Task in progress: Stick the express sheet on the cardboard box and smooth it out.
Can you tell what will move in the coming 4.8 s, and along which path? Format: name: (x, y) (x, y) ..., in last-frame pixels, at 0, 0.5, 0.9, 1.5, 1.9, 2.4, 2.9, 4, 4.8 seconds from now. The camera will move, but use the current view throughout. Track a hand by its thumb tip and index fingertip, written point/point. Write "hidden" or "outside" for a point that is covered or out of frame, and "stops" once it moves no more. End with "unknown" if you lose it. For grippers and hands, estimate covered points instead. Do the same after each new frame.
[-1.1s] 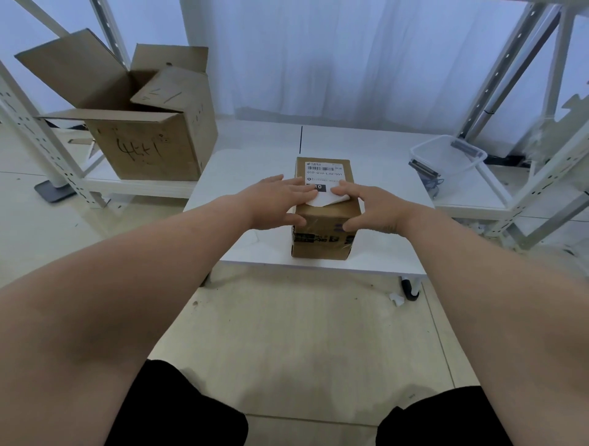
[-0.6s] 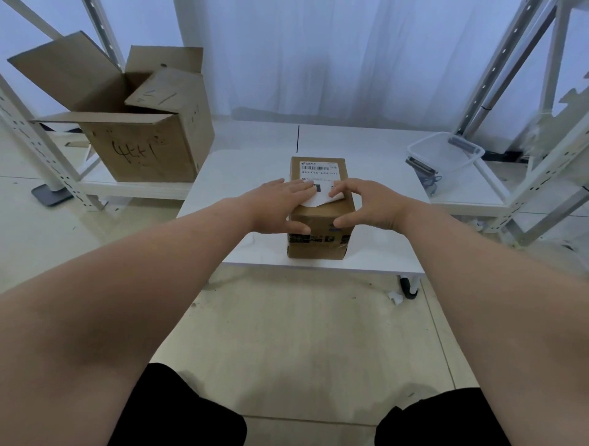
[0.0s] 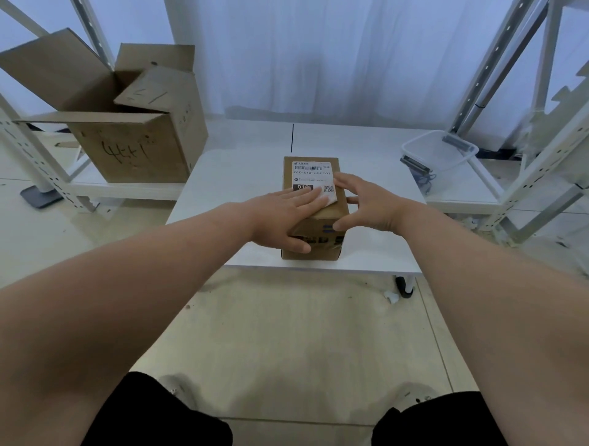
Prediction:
left hand: (312, 246)/(328, 191) (308, 194)/(291, 207) (320, 182)/(309, 161) (341, 209)/(313, 167) (330, 227)/(335, 190) (310, 182)/(276, 185) (303, 207)/(303, 200) (301, 180)/(297, 192) (302, 161)/(283, 175)
right hand: (332, 228)/(333, 175) (331, 229)/(326, 185) (342, 178)/(337, 170) (340, 181)/(334, 173) (336, 179)/(326, 174) (316, 182)/(343, 175) (319, 197)/(322, 187) (325, 179)/(330, 199) (311, 162)/(327, 178)

